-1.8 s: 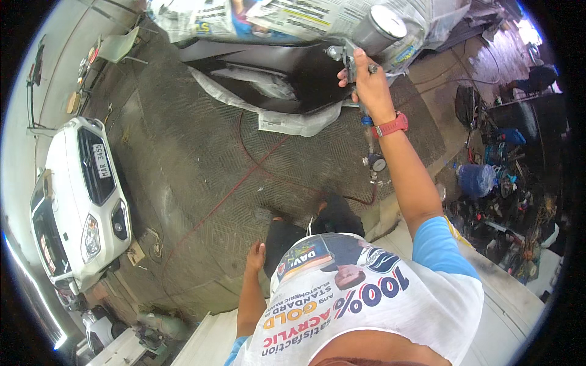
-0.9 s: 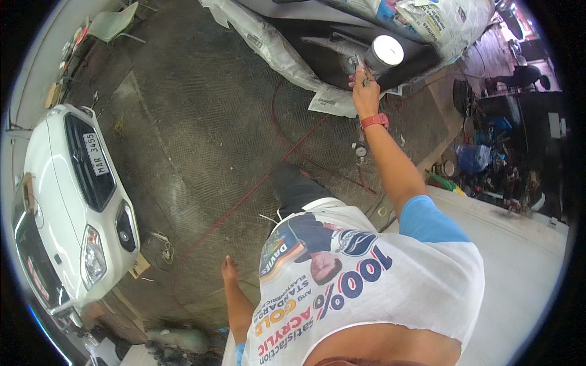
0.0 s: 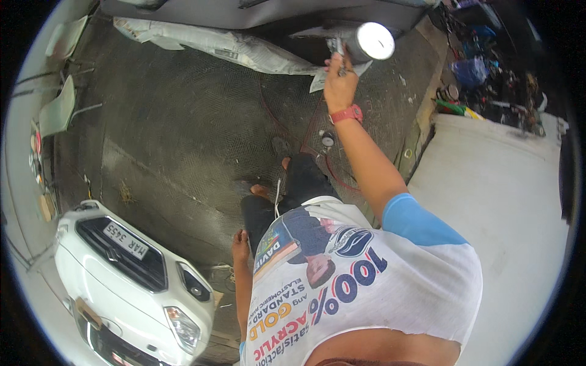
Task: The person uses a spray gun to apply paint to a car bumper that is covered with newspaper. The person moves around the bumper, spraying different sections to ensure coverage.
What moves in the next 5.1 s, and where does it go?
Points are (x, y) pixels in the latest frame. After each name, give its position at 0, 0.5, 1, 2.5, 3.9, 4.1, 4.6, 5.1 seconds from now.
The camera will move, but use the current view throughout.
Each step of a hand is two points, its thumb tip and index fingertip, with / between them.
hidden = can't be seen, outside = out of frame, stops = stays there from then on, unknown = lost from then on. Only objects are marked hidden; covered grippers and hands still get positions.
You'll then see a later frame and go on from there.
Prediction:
silver spray gun with paint cup and attached air hose: (355, 48) (350, 48) (298, 70) (339, 81) (396, 83) (369, 82) (380, 88) (339, 97)
left hand: (244, 230)/(241, 229) (201, 222)/(199, 219) (190, 233)/(188, 231) (254, 224)/(241, 208) stops
right hand: (335, 55)/(341, 47) (327, 51)/(333, 48) (294, 72)/(283, 73) (344, 82)/(324, 76) (392, 76)/(390, 86) (365, 83)/(355, 86) (373, 88)/(364, 93) (333, 98)/(324, 95)

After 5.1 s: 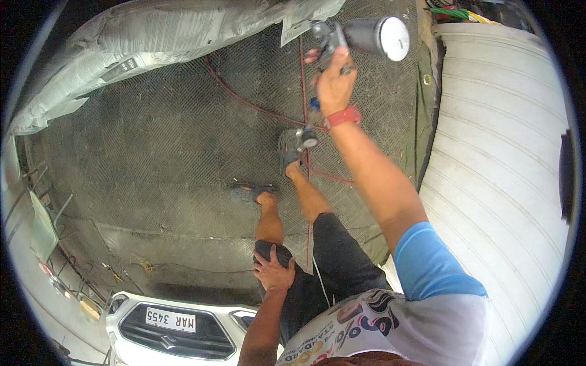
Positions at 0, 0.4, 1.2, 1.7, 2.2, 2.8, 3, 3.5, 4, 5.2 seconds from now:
silver spray gun with paint cup and attached air hose: (350, 39) (308, 57) (311, 54) (317, 23) (88, 86) hidden hidden hidden hidden hidden
left hand: (292, 260)/(270, 246) (291, 262)/(269, 249) (284, 267)/(264, 254) (284, 266)/(265, 253) (262, 260)/(246, 250) (230, 280)/(231, 275) (215, 273)/(215, 268) (167, 254)/(168, 248) (151, 257)/(157, 253) (87, 230)/(93, 227)
right hand: (343, 45)/(320, 45) (301, 60)/(281, 60) (318, 54)/(287, 44) (334, 16)/(287, 22) (87, 148)/(98, 81) unknown

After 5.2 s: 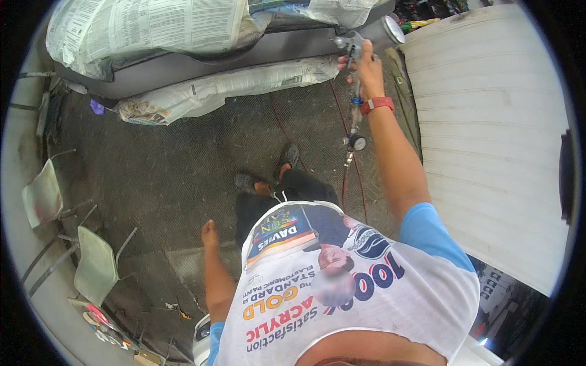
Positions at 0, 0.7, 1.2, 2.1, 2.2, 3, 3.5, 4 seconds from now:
silver spray gun with paint cup and attached air hose: (364, 42) (305, 54) (379, 66) (258, 94) (273, 98) (345, 91) (219, 120) (157, 121)
left hand: (211, 220)/(210, 222) (210, 221)/(208, 223) (222, 213)/(220, 215) (227, 229)/(222, 230) (239, 232)/(232, 232) (265, 249)/(252, 245) (251, 250)/(238, 249) (244, 251)/(233, 247)
right hand: (367, 40)/(348, 50) (298, 61)/(286, 71) (377, 66)/(363, 73) (249, 117)/(246, 98) (259, 118)/(258, 103) (336, 93)/(328, 89) (206, 135)/(211, 108) (148, 139)/(148, 128)

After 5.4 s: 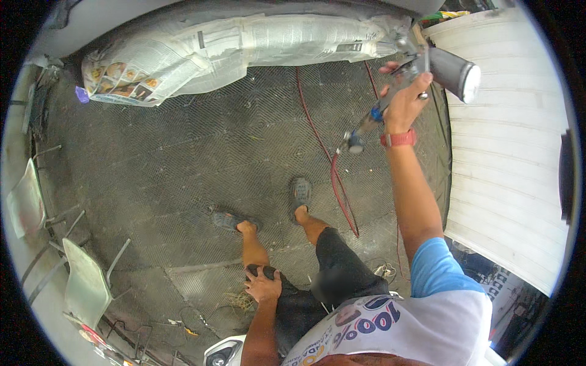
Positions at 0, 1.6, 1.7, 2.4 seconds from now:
silver spray gun with paint cup and attached air hose: (425, 69) (469, 73) (474, 77) (412, 166)
left hand: (277, 273)/(259, 267) (190, 278)/(185, 274) (190, 277)/(184, 272) (322, 66)/(320, 45)
right hand: (430, 72)/(400, 63) (466, 77)/(436, 73) (470, 79)/(441, 75) (405, 169)/(394, 156)

